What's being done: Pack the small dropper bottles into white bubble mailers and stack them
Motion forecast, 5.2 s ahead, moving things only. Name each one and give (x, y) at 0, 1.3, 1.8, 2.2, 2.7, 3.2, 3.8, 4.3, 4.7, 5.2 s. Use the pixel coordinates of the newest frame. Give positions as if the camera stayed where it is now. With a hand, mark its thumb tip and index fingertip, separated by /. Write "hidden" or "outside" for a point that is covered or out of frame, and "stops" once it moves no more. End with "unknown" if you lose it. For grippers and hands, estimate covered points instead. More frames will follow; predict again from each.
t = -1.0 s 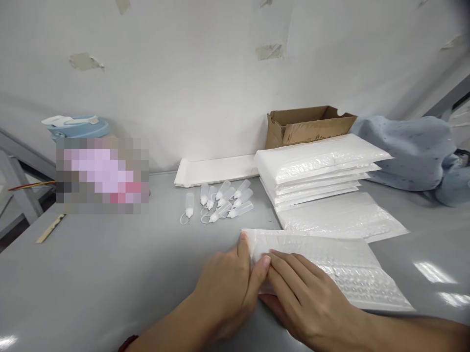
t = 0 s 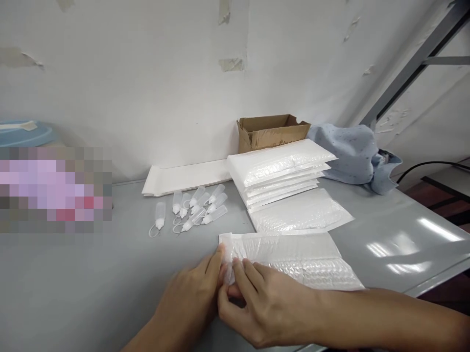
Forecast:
white bubble mailer: (286, 262) (281, 239) (313, 228) (307, 218) (305, 217) (303, 213) stops
white bubble mailer: (189, 177) (189, 177) (189, 177) (189, 177) (189, 177) (189, 177) (199, 173) (193, 169) (186, 226) (234, 294)
left hand: (218, 268)/(225, 252) (216, 263)/(222, 271) (267, 217)/(263, 242) (262, 211)/(263, 226) (251, 214)/(255, 223) (183, 187)/(179, 189) (182, 184)/(182, 185) (171, 175)/(175, 184) (116, 251)/(121, 245) (182, 341)/(205, 293)
right hand: (233, 288)/(224, 282) outside unknown

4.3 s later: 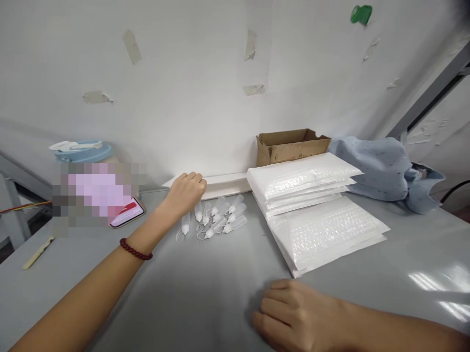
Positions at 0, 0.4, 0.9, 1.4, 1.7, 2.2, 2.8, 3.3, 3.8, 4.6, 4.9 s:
white bubble mailer: (217, 180) (212, 233) (257, 302) (245, 296) (248, 303) (278, 295) (283, 293) (281, 295) (279, 294) (277, 293) (277, 285)
small clear dropper bottle: (185, 225) (185, 225) (185, 225) (185, 225) (185, 225) (185, 225) (186, 221) (178, 217) hidden hidden hidden
small clear dropper bottle: (216, 228) (216, 228) (216, 228) (216, 228) (216, 228) (216, 228) (216, 228) (216, 228) (216, 228) (208, 231) (195, 246)
left hand: (198, 184)/(200, 192) (156, 250)/(159, 244) (210, 344)/(230, 299) (191, 244)/(199, 249) (200, 244)/(226, 265) (209, 251)/(257, 282) (187, 231)/(190, 227) (173, 228)/(175, 224) (224, 297)/(224, 296) (188, 235)/(190, 239) (165, 242)/(165, 250)
right hand: (261, 321)/(266, 330) (285, 255)/(262, 277) (278, 301)/(251, 267) (275, 288)/(249, 266) (272, 292)/(249, 267) (254, 323)/(246, 269) (271, 318)/(248, 269) (268, 313)/(249, 267) (268, 315)/(245, 266) (275, 314)/(256, 264) (273, 305)/(255, 258)

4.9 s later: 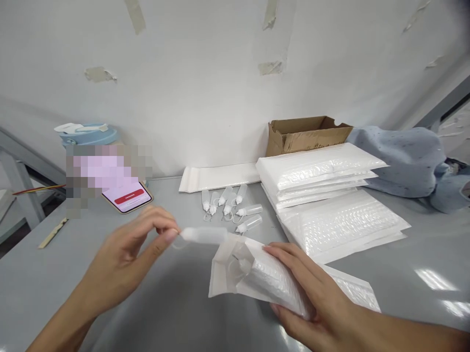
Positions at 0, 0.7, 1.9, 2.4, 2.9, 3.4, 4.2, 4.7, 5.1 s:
white bubble mailer: (294, 281) (298, 297) (297, 293) (298, 287) (297, 289) (297, 296) (279, 310) (268, 304) (258, 304)
small clear dropper bottle: (206, 200) (206, 200) (197, 205) (192, 218) (237, 280) hidden hidden hidden hidden
right hand: (285, 297)/(268, 250) (282, 317)/(254, 271) (280, 312)/(259, 262) (282, 306)/(264, 256) (280, 307)/(262, 258) (274, 318)/(255, 261) (284, 268)/(277, 275) (284, 264)/(280, 266) (279, 266)/(274, 249)

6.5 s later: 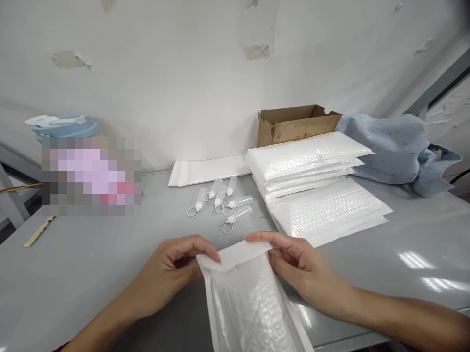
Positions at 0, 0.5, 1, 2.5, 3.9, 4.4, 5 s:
white bubble mailer: (250, 305) (157, 308) (333, 234) (340, 203) (331, 204) stops
white bubble mailer: (211, 169) (211, 169) (211, 169) (211, 169) (211, 169) (213, 166) (206, 147)
right hand: (263, 258)/(245, 243) (251, 300)/(262, 323) unknown

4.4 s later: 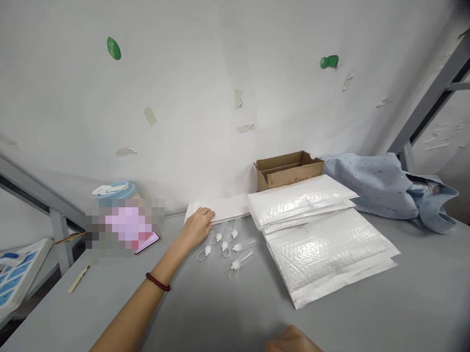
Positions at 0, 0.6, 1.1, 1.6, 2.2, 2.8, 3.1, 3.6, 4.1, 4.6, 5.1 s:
white bubble mailer: (220, 208) (213, 198) (246, 295) (237, 323) (285, 329) (288, 329) (288, 330) (287, 329) (283, 333) stops
small clear dropper bottle: (210, 244) (210, 244) (210, 244) (210, 244) (210, 244) (210, 244) (199, 248) hidden hidden hidden hidden
small clear dropper bottle: (221, 232) (221, 232) (221, 232) (221, 232) (221, 232) (221, 232) (221, 232) (221, 232) (220, 232) (191, 274) (220, 308)
left hand: (216, 223)/(217, 215) (169, 228)/(181, 217) (190, 271)/(210, 251) (212, 296)/(215, 303) (239, 303)/(249, 305) (206, 257)/(201, 251) (192, 249)/(191, 254) (203, 304)/(209, 308) (210, 249)/(216, 242) (175, 257)/(177, 261) (210, 301)/(218, 304)

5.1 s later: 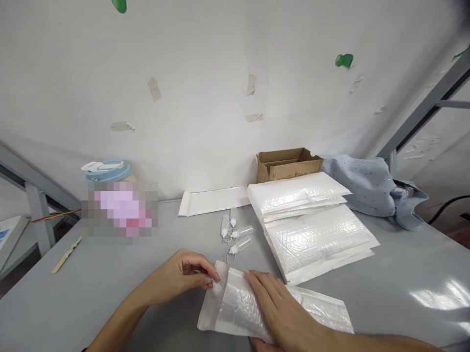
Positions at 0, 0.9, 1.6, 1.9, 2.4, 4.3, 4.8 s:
white bubble mailer: (276, 309) (270, 304) (280, 307) (278, 312) (275, 302) (264, 325) (274, 329)
small clear dropper bottle: (225, 227) (225, 227) (225, 227) (226, 224) (201, 247) hidden hidden
left hand: (213, 282)/(220, 284) (221, 290)/(226, 288) (214, 248)/(216, 261) (227, 233)/(223, 235) (191, 246)/(189, 250) unknown
right hand: (260, 336)/(242, 277) (248, 332)/(245, 272) (268, 328)/(242, 278) (259, 351)/(240, 279) (263, 319)/(247, 270) (257, 295)/(246, 268) (258, 280)/(258, 296)

